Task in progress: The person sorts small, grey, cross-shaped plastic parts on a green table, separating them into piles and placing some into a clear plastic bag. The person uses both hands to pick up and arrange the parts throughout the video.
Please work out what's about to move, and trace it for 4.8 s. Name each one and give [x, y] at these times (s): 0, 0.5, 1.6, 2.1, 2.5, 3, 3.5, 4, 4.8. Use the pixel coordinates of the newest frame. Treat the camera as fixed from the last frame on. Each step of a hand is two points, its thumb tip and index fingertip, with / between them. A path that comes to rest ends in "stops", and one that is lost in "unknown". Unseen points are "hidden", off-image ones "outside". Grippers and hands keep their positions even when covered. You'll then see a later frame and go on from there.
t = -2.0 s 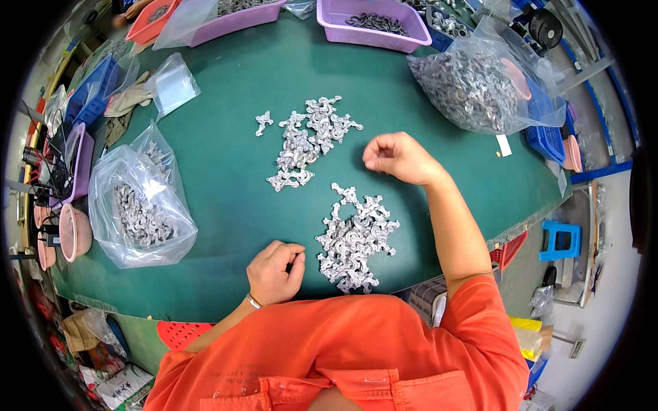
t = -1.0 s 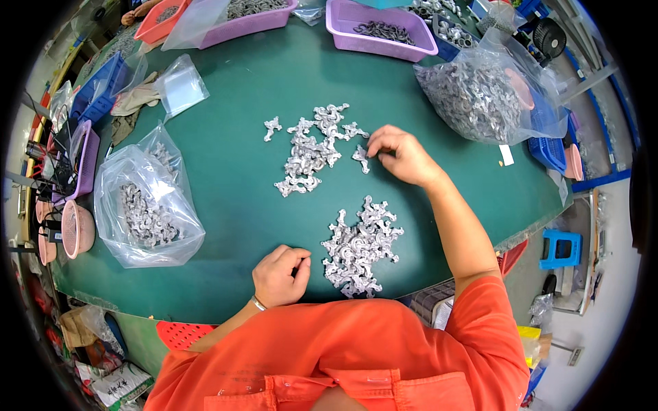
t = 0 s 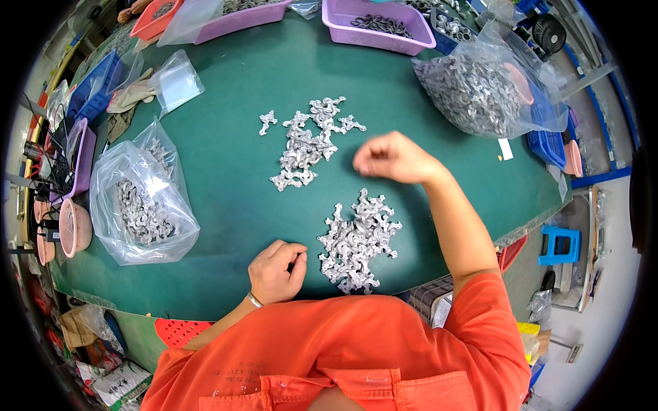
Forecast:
grey cross-shaped plastic part: hidden hidden [370, 126] [392, 178] hidden hidden hidden hidden hidden
left hand: [301, 253]/[303, 250] [301, 254]/[303, 251] [289, 248]/[291, 245] [285, 231]/[283, 224] [282, 227]/[280, 221] [281, 225]/[281, 221] [280, 226]/[280, 221] [282, 230]/[283, 225] [281, 232]/[283, 228]
right hand: [362, 170]/[357, 164] [378, 130]/[379, 127] [373, 133]/[378, 130] [389, 184]/[394, 179] [384, 182]/[388, 178] [380, 183]/[386, 179] [381, 184]/[386, 182] [384, 186]/[386, 183] [390, 188]/[391, 188]

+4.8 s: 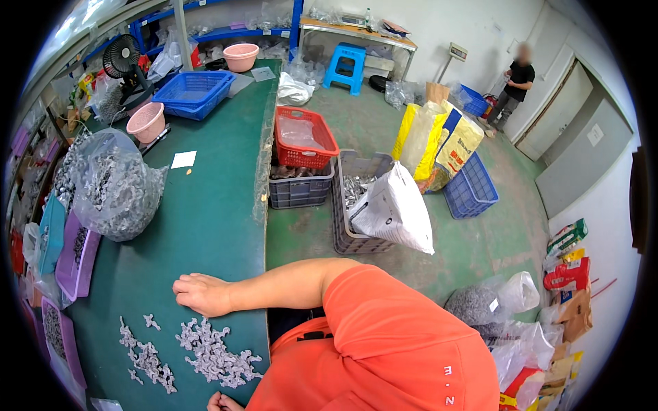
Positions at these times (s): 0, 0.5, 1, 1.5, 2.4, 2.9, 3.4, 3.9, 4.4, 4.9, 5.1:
left hand: [219, 395]/[217, 391] [221, 392]/[217, 390] [222, 395]/[218, 393] [233, 395]/[227, 392] [235, 392]/[229, 390] stops
right hand: [188, 304]/[187, 304] [188, 305]/[188, 304] [189, 304]/[191, 303] [200, 255]/[194, 255] [178, 313]/[174, 307] [158, 307]/[152, 296] [160, 338]/[143, 334] [165, 316]/[159, 317] [157, 308]/[153, 301] [156, 279]/[158, 276] [161, 276]/[158, 278]

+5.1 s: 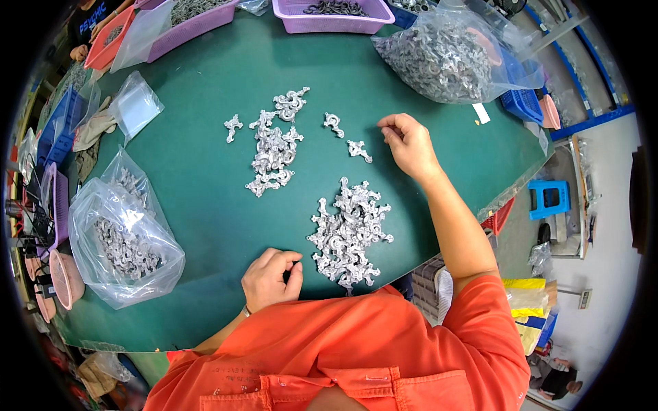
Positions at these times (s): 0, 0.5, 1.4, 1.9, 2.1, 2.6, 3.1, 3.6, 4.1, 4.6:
grey cross-shaped plastic part: [333, 124] [333, 124] [333, 124] [358, 126] [357, 135] hidden hidden hidden hidden hidden
grey cross-shaped plastic part: hidden hidden hidden hidden hidden hidden [296, 163] [314, 170] [320, 149] hidden
right hand: [386, 129]/[381, 126] [365, 145]/[364, 137] [379, 121]/[379, 120] [367, 121]/[364, 113] [358, 150]/[358, 137] [314, 149]/[300, 140] [304, 169]/[296, 154] [323, 169]/[307, 162] [324, 157]/[327, 135] [315, 134]/[310, 121]

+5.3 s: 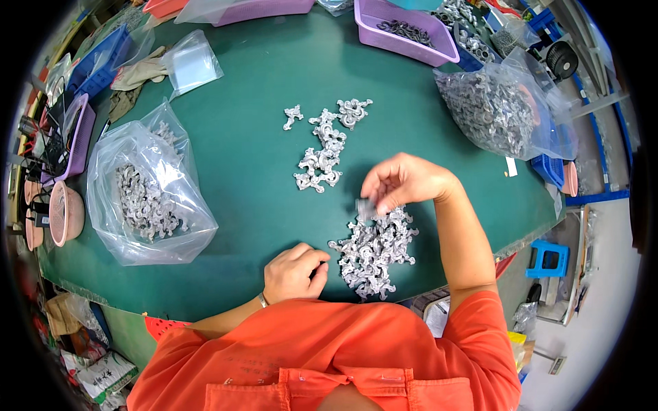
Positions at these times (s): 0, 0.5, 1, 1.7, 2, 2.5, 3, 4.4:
grey cross-shaped plastic part: hidden [366, 153] [368, 156] [372, 155] [374, 151] [360, 168] [381, 151] hidden
right hand: [372, 200]/[361, 185] [378, 159]/[368, 156] [383, 151]/[378, 142] [373, 160]/[374, 150] [376, 158]/[374, 148] [378, 170]/[375, 159] [386, 150]/[390, 136] [377, 173]/[376, 156]

